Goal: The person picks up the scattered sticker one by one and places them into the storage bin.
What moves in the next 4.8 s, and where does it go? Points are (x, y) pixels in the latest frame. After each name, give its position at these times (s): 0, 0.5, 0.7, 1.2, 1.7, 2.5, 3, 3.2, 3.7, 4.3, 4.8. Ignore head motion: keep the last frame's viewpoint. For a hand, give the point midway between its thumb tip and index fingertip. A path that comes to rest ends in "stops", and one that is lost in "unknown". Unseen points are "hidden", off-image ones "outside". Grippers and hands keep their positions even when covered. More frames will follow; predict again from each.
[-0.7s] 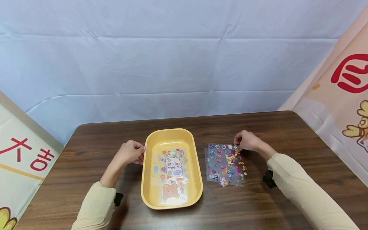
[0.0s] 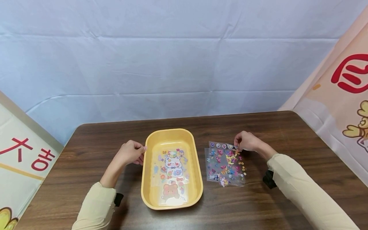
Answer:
clear sticker sheet with round badges and small ponies: (226, 160) (226, 160) (226, 160) (225, 161) (223, 161) (223, 160) (223, 160) (222, 158) (222, 157) (223, 154) (223, 151)
right hand: (241, 149) (241, 149) (240, 149) (241, 149) (241, 150) (241, 149) (243, 147) (243, 146) (243, 143) (242, 138) (243, 135)

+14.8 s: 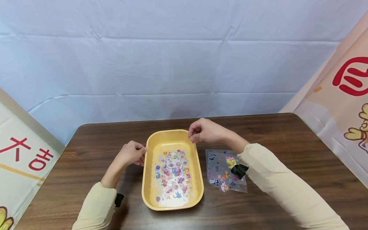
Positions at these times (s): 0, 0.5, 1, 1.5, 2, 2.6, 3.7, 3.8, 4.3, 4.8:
right hand: (194, 140) (204, 138) (215, 140) (220, 143) (224, 147) (232, 150) (243, 156) stops

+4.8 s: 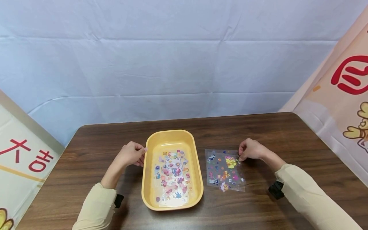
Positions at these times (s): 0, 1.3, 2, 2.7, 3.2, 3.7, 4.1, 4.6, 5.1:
clear sticker sheet with large yellow pony: (226, 172) (226, 172) (227, 173) (227, 172) (226, 171) (226, 167) (227, 165) (226, 160) (226, 154)
right hand: (244, 158) (243, 159) (243, 159) (244, 158) (245, 156) (245, 154) (247, 150) (248, 144) (247, 138)

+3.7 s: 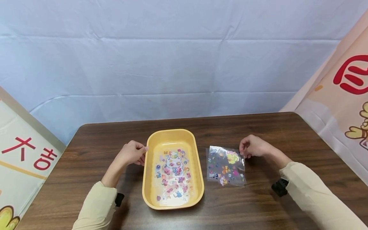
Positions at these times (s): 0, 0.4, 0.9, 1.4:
clear sticker sheet with large yellow pony: (227, 166) (227, 164) (226, 159) (226, 153)
right hand: (246, 153) (247, 149) (248, 144) (248, 138)

